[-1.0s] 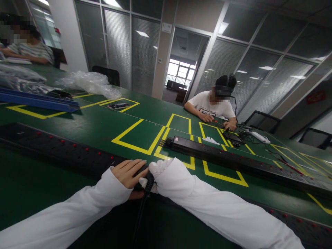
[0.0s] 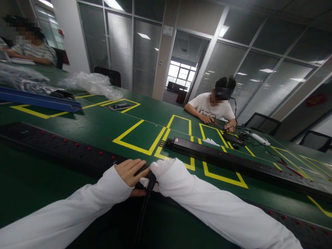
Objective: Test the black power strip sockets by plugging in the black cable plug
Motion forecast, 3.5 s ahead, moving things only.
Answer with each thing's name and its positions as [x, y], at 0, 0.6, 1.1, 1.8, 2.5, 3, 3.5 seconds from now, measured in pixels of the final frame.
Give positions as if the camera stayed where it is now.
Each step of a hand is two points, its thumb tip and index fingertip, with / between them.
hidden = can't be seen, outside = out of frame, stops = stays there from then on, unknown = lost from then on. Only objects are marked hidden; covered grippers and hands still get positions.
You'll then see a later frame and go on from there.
black cable plug: [151, 178] [153, 176] [157, 169] [150, 180] stops
right hand: [148, 181]/[155, 170] [143, 181]/[155, 170] [149, 171]/[156, 168] [143, 183]/[154, 172] stops

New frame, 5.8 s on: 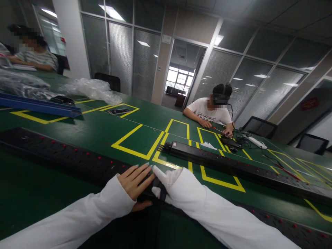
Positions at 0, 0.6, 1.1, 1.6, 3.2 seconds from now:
black cable plug: [162, 191] [150, 189] [146, 188] stops
long black power strip with red indicators: [144, 187] [132, 181] [129, 181] stops
left hand: [149, 195]/[156, 174] [145, 194]/[151, 175] [140, 194]/[147, 175] [140, 192]/[146, 176] [138, 192]/[147, 173]
right hand: [153, 189]/[154, 166] [144, 190]/[144, 159] [142, 192]/[141, 161] [142, 190]/[140, 162] [137, 189]/[146, 171]

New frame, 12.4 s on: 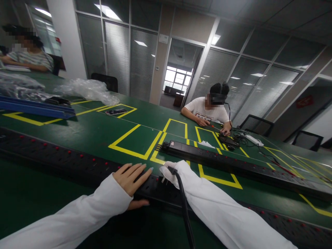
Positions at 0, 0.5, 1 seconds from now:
black cable plug: [171, 172] [166, 178] [160, 186]
left hand: [146, 197]/[152, 170] [142, 195]/[156, 178] [148, 201]/[156, 177]

